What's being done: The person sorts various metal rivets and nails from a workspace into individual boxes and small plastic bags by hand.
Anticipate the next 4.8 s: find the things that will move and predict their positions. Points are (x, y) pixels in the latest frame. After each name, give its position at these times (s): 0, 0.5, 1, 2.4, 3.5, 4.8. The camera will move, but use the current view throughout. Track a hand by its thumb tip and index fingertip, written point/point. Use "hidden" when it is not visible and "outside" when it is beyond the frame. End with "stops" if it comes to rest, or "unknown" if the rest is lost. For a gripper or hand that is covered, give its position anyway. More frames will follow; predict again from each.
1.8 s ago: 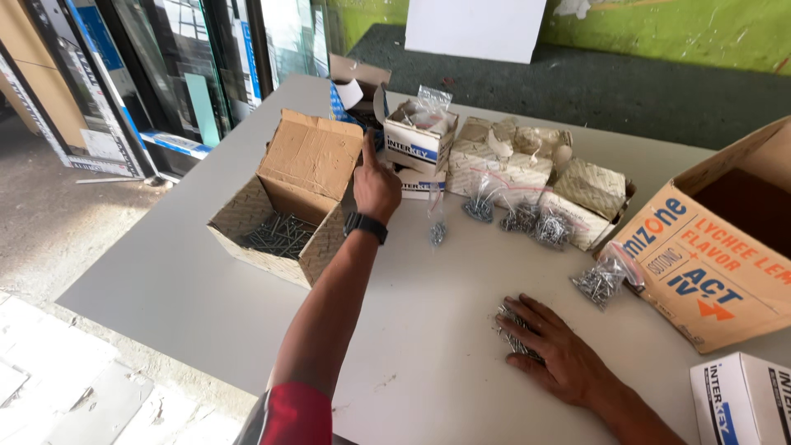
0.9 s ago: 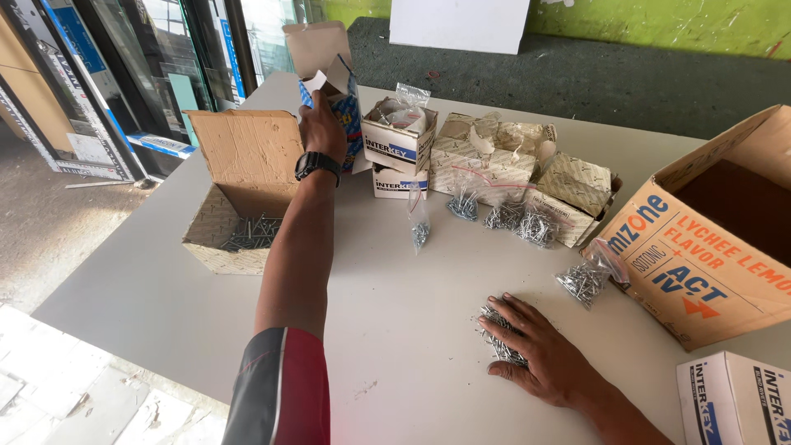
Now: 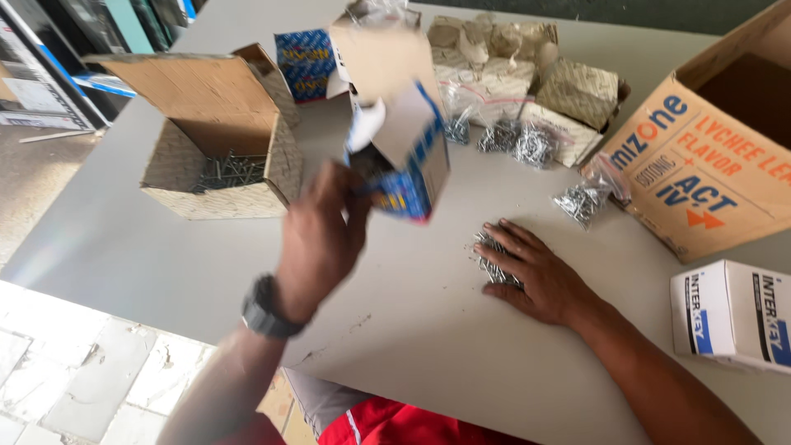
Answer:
blue rivet box: (398, 158) (430, 242) (426, 236) (426, 229) (430, 243) (430, 244)
steel wrench with white strip: hidden hidden (422, 239) (415, 239) (454, 200) (466, 201)
left hand: (369, 196)/(360, 189) (439, 286)/(429, 258) (405, 251)/(400, 221) (391, 256)/(380, 265) (403, 251)/(387, 264) (398, 260)/(399, 257)
right hand: (484, 289)/(479, 250) (491, 289)/(493, 241) (440, 274)/(444, 246) (426, 252)/(441, 228) (454, 213)/(440, 206) (456, 207)/(452, 194)

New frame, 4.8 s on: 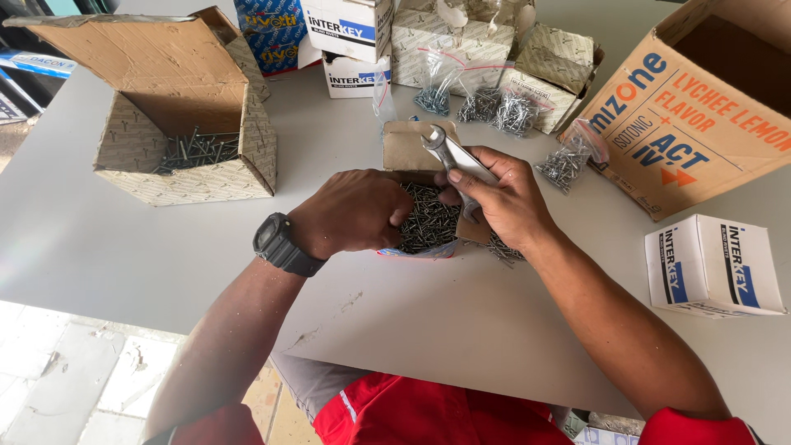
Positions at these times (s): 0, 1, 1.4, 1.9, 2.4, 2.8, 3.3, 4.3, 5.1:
blue rivet box: (424, 213) (422, 215) (422, 215) (422, 215) (411, 203) (412, 203) (411, 204) (425, 206) (436, 186)
steel wrench with white strip: (459, 167) (462, 164) (464, 158) outside outside outside hidden hidden hidden
bunch of loose metal rivets: (503, 250) (503, 250) (503, 250) (503, 250) (503, 250) (503, 250) (503, 250) (498, 227) (538, 160)
left hand: (391, 233)/(391, 230) (455, 163)/(448, 155) (452, 170)/(446, 159) (386, 151)/(382, 158) (397, 167)/(388, 171) (398, 166)/(389, 170) (392, 176)/(388, 155) (371, 186)/(388, 159) (402, 190)/(410, 166)
right hand: (447, 175)/(442, 162) (461, 162)/(457, 155) (456, 163)/(461, 156) outside outside outside (451, 73)/(440, 57) (479, 229)/(482, 217) (525, 127)/(511, 138)

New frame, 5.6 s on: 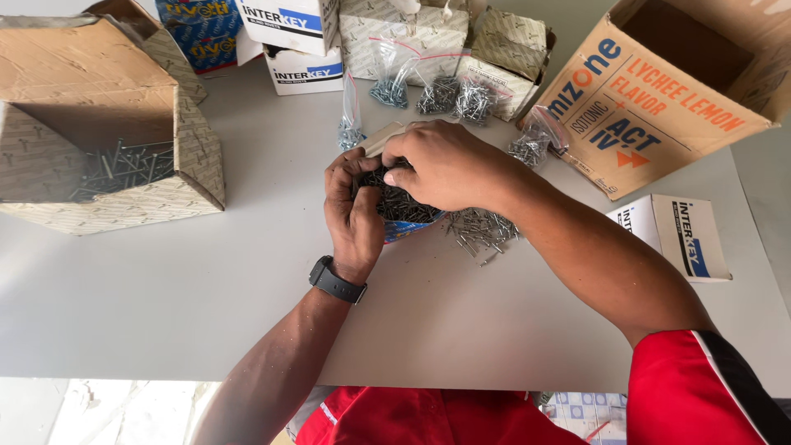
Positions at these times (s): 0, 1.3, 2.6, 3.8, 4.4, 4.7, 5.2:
bunch of loose metal rivets: (402, 173) (476, 219) (493, 220) (438, 184) (497, 223) stops
left hand: (368, 192)/(375, 167) (361, 200)/(379, 173) (376, 185)/(387, 167) (457, 270)/(454, 279) (434, 288)/(439, 295) (438, 287)/(454, 277) (461, 252)/(470, 246)
right hand: (391, 175)/(389, 166) (525, 213)/(518, 200) (491, 235)/(483, 207) (434, 187)/(425, 177) (495, 261)/(495, 220) (510, 246)/(504, 239) (525, 239)/(524, 231)

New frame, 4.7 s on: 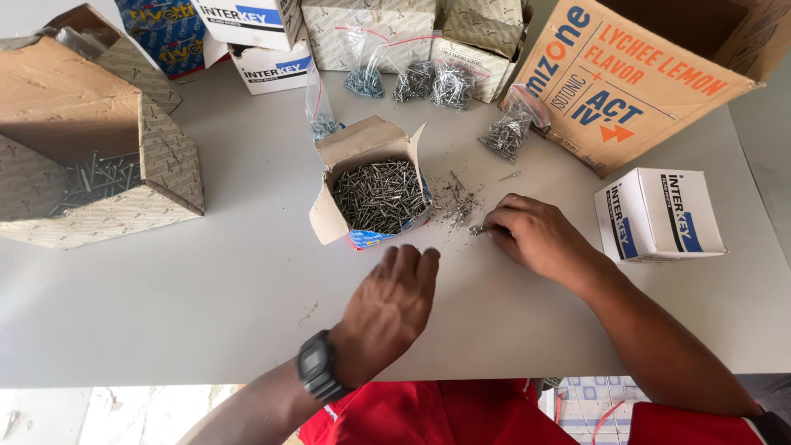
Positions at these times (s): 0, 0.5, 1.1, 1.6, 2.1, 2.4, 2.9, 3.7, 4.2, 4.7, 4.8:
left hand: (411, 279)/(428, 267) (428, 243)/(438, 235) (473, 248)/(466, 246) (462, 240)/(461, 241) (447, 252)/(452, 252) (438, 255)/(442, 258) (426, 246)/(434, 241) (429, 273)/(429, 279) (466, 259)/(465, 263) (449, 278)/(445, 289) (447, 280)/(443, 291)
right hand: (493, 231)/(487, 224) (507, 223)/(506, 215) (482, 177)/(480, 157) (500, 253)/(495, 231) (491, 240)/(485, 220) (491, 243)/(489, 240) (496, 225)/(493, 213) (500, 268)/(497, 264) (515, 283)/(518, 285) (488, 229)/(492, 215) (467, 208)/(470, 196)

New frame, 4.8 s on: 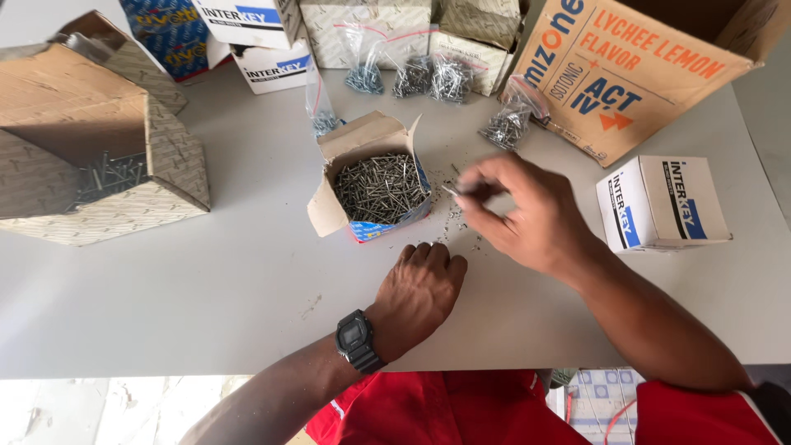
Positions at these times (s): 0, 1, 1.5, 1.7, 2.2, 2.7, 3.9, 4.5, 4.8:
left hand: (448, 272)/(445, 283) (425, 275)/(422, 284) (419, 270)/(427, 268) (392, 206)/(397, 200) (298, 196)/(291, 171) (338, 216)/(331, 187) (350, 196)/(333, 154) (361, 187)/(331, 152) (355, 179)/(313, 139)
right hand: (465, 197)/(468, 185) (470, 176)/(469, 171) (440, 146)/(444, 137) (470, 178)/(471, 173) (456, 171)/(455, 164) (420, 195)/(423, 122) (407, 169)/(394, 137) (377, 191)/(396, 125) (374, 197)/(381, 135)

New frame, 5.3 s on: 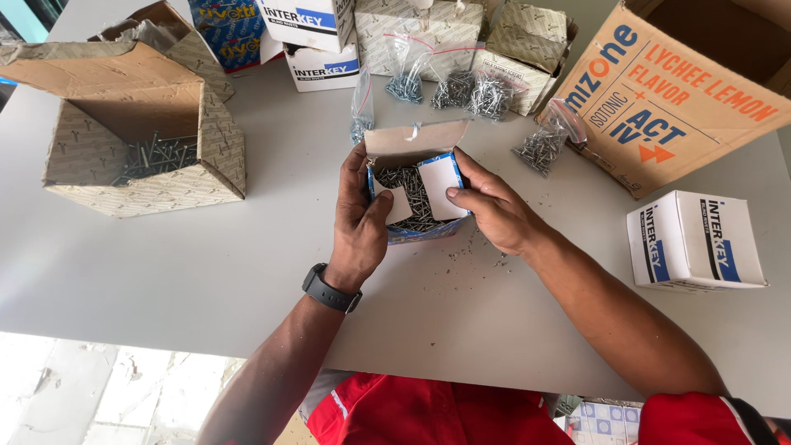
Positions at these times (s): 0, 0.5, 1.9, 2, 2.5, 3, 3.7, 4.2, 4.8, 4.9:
blue rivet box: (417, 192) (413, 191) (413, 196) (416, 194) (415, 191) (419, 189) (421, 205) (394, 192) (371, 178) (368, 170)
left hand: (384, 193)/(366, 140) (381, 198)/(363, 133) (403, 228)/(421, 209) (400, 229)/(418, 212) (412, 238)/(421, 214) (433, 226)/(430, 192) (424, 244)/(423, 212) (397, 226)/(393, 195) (364, 146)/(357, 140) (361, 156)/(350, 140)
right hand: (458, 193)/(451, 151) (453, 173)/(445, 132) (459, 212)/(433, 198) (458, 214)/(429, 201) (447, 229)/(432, 207) (445, 226)/(437, 209) (445, 238)/(433, 217) (420, 231)/(404, 174) (382, 140)/(376, 120) (371, 164)/(371, 108)

